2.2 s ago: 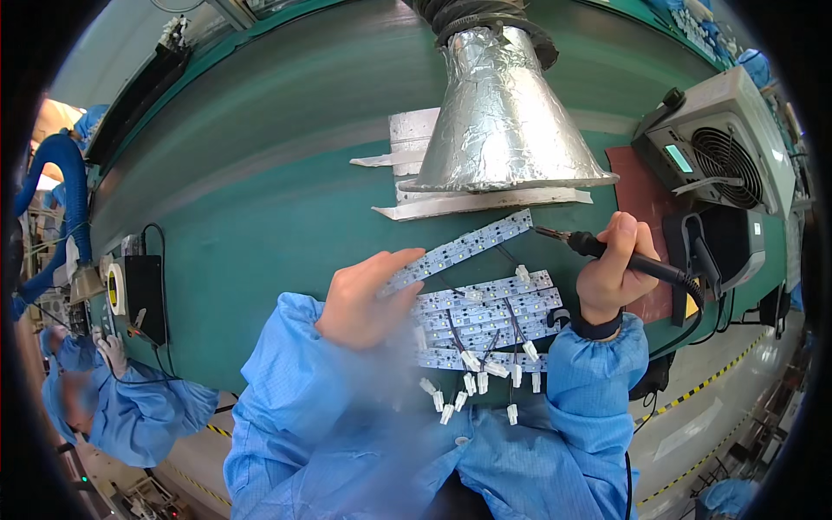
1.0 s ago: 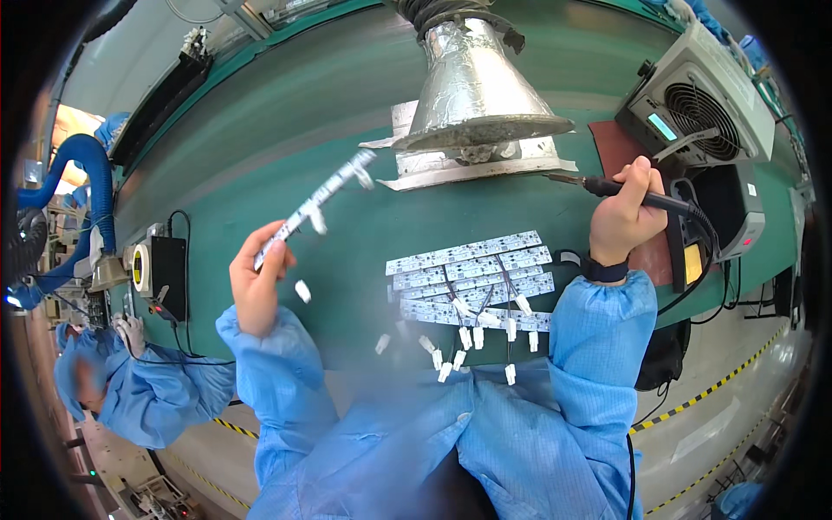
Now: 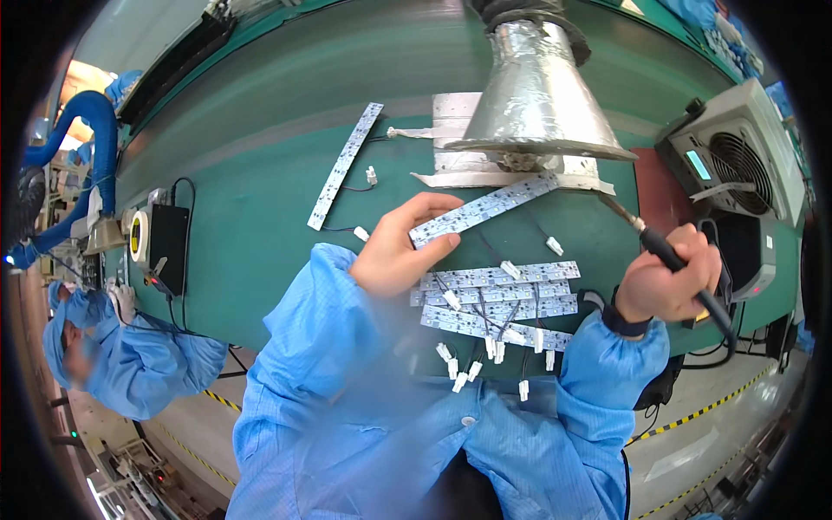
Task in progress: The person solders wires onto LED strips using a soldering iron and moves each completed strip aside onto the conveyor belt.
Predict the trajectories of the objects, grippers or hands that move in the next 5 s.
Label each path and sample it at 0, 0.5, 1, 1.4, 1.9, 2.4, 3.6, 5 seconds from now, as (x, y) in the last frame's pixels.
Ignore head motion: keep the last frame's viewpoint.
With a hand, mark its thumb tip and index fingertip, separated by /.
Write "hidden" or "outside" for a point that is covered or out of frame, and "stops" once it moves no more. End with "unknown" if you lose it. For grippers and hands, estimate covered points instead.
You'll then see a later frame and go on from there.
black soldering iron: (670, 256) (554, 286) (545, 282) (544, 281) (571, 272) (599, 246) (642, 240) (630, 236)
left hand: (455, 235)/(459, 207) (453, 246)/(462, 213) (453, 246)/(462, 213) (452, 247)/(462, 215) (452, 246)/(461, 212) (452, 247)/(461, 213) (432, 250)/(446, 217) (433, 252)/(441, 219)
right hand: (703, 243)/(681, 269) (557, 262)/(560, 270) (547, 252)/(549, 262) (543, 253)/(547, 262) (588, 252)/(578, 266) (611, 212)/(598, 239) (664, 207)/(643, 232) (642, 203)/(622, 225)

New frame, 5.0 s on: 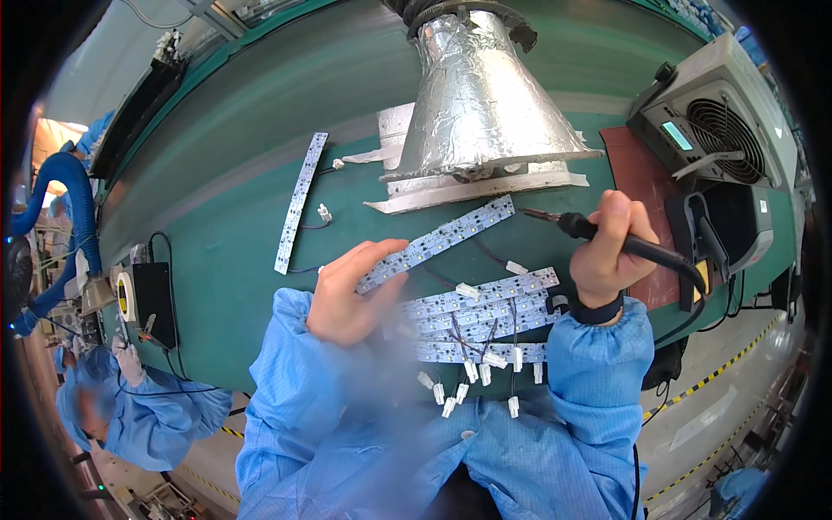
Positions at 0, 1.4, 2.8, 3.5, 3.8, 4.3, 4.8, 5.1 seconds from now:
black soldering iron: (608, 235) (631, 212) (654, 217) (535, 315) (529, 312) (526, 313) (599, 264) (589, 267)
white LED strip with wires: (439, 239) (277, 185) (293, 204) stops
white LED strip with wires: (484, 292) (484, 292) (480, 243) (480, 231) stops
left hand: (399, 280)/(402, 244) (271, 229)/(265, 211) (436, 284)/(436, 264) (439, 270)/(446, 238) (439, 270)/(445, 237) unknown
right hand: (617, 196)/(599, 222) (642, 177)/(620, 204) (679, 186)/(654, 204) (532, 289)/(538, 296) (527, 287)/(534, 292) (523, 287)/(533, 292) (621, 233)/(597, 243) (601, 230)/(587, 248)

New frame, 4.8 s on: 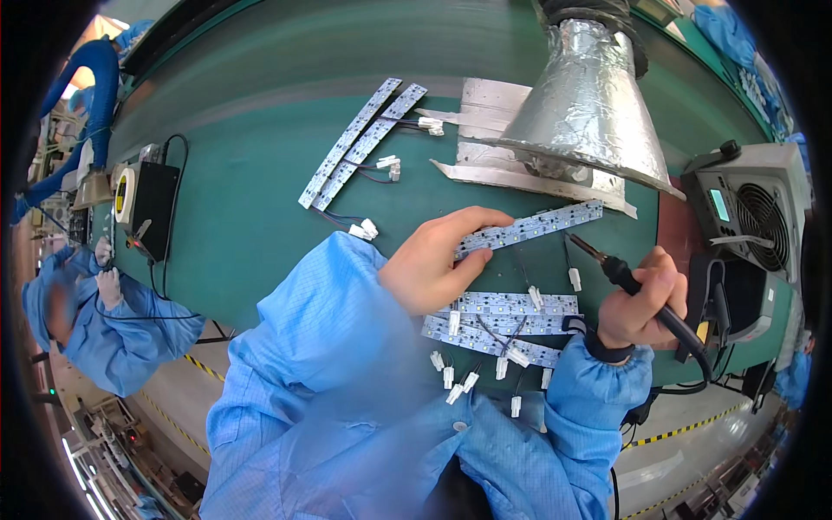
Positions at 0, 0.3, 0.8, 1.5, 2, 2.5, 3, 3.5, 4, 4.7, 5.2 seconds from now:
black soldering iron: (640, 292) (632, 292) (630, 289) (671, 289) (646, 275) (645, 269) (645, 270) (684, 269) (673, 261) stops
white LED strip with wires: (530, 226) (530, 226) (529, 227) (515, 223) (503, 223) (502, 223) (488, 223) (471, 223) (345, 123) (347, 133) (350, 127)
left hand: (484, 253)/(506, 223) (483, 252)/(504, 222) (483, 251)/(504, 221) (476, 253)/(487, 218) (457, 250)/(471, 220) (455, 249)/(469, 219) unknown
right hand: (668, 271)/(641, 273) (654, 262)/(632, 275) (648, 258)/(628, 278) (700, 267)/(674, 284) (669, 245)/(644, 260) (664, 239)/(639, 251) (669, 241)/(642, 254) (708, 248)/(682, 257) (698, 239)/(671, 249) (694, 235)/(666, 244) (693, 233)/(667, 245)

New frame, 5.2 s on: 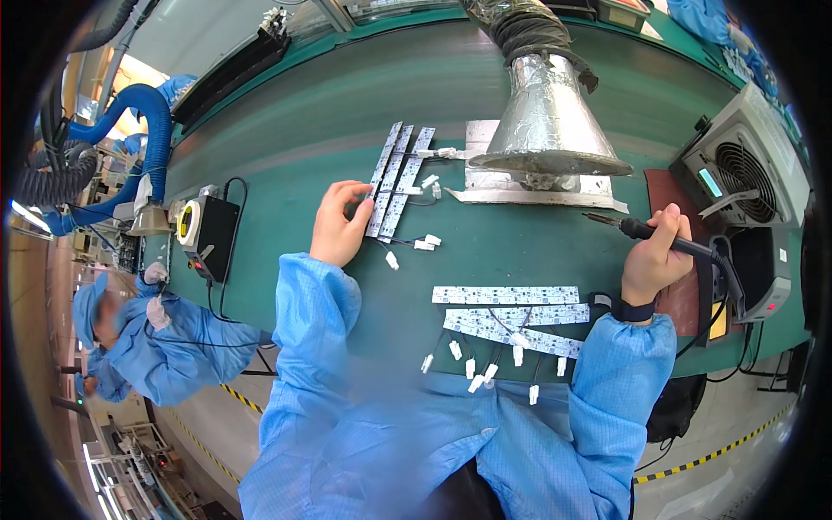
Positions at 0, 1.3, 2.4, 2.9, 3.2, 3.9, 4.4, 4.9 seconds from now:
black soldering iron: (658, 237) (608, 285) (554, 293) (618, 273) (608, 270) (606, 264) (648, 249) (643, 241)
white LED strip with wires: (504, 295) (519, 236) (516, 235) (516, 236) (518, 235) stops
left hand: (368, 202)/(366, 188) (490, 264)/(501, 239) (489, 268)/(501, 240) stops
right hand: (672, 206)/(653, 225) (625, 257)/(615, 276) (554, 269)/(561, 281) (634, 247)/(622, 267) (619, 237)/(611, 262) (612, 233)/(608, 259) (665, 220)/(647, 241) (653, 210)/(637, 233)

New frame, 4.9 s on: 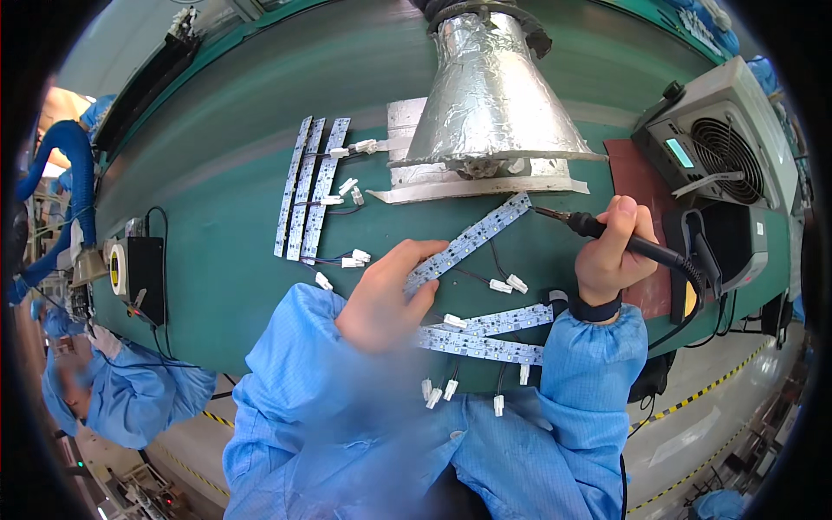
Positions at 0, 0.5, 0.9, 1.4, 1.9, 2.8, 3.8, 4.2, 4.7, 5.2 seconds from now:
black soldering iron: (614, 234) (609, 234) (628, 233) (653, 219) (634, 213) (633, 212) (658, 234) (576, 311) (522, 326) (516, 323)
white LED strip with wires: (469, 240) (471, 238) (470, 240) (448, 242) (273, 181) (279, 186) stops
white LED strip with wires: (477, 347) (477, 347) (477, 347) (477, 347) (477, 347) (477, 347) (474, 253) (474, 236) stops
left hand: (433, 284)/(443, 247) (429, 282)/(439, 246) (429, 282)/(439, 246) (389, 292)/(399, 252) (265, 216)/(259, 196) (274, 227)/(273, 203) (438, 282)/(442, 253) (436, 270)/(447, 239) stops
right hand: (626, 199)/(605, 224) (624, 197)/(603, 220) (642, 197)/(619, 220) (670, 192)/(650, 205) (649, 183)/(628, 201) (646, 183)/(626, 199) (683, 205)/(659, 224) (594, 286)/(580, 297) (517, 297)/(531, 306) (512, 294)/(523, 302)

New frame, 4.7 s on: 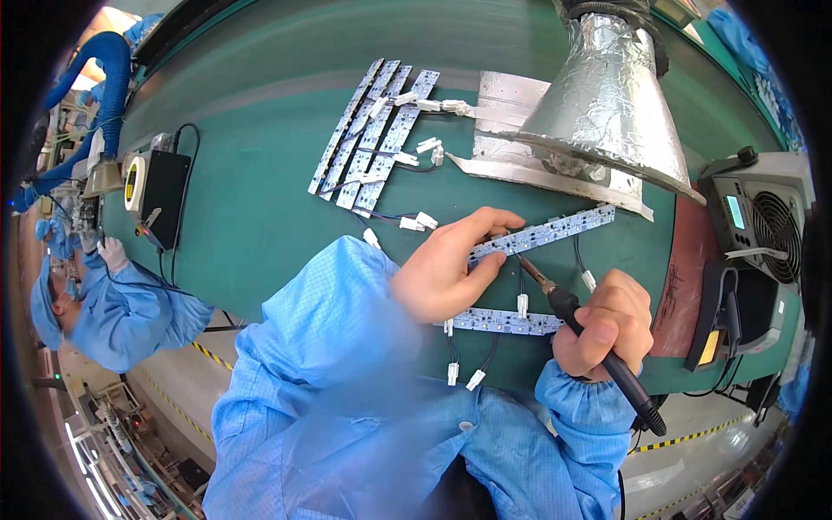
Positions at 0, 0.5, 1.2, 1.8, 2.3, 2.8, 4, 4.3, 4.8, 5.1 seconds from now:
black soldering iron: (589, 338) (584, 333) (651, 300) (641, 296) (655, 296) (677, 279) (695, 278) (700, 277) (688, 268) (690, 269)
white LED strip with wires: (542, 234) (541, 234) (540, 234) (541, 234) (542, 234) (545, 234) (544, 234) (504, 234) (336, 113) (337, 117)
left hand: (497, 257)/(515, 223) (496, 256)/(514, 225) (495, 264)/(519, 230) (496, 263)/(519, 228) (495, 264)/(520, 229) (492, 266)/(513, 230) (490, 268)/(511, 230) (431, 273)/(446, 227) (316, 154)/(320, 133) (307, 164)/(312, 141)
right hand: (595, 308)/(599, 319) (589, 304)/(593, 314) (680, 274)/(655, 290) (659, 266)/(641, 288) (679, 266)/(655, 285) (698, 249)/(673, 268) (720, 256)/(695, 268) (723, 257)/(702, 261) (713, 245)/(689, 257) (712, 243)/(688, 255)

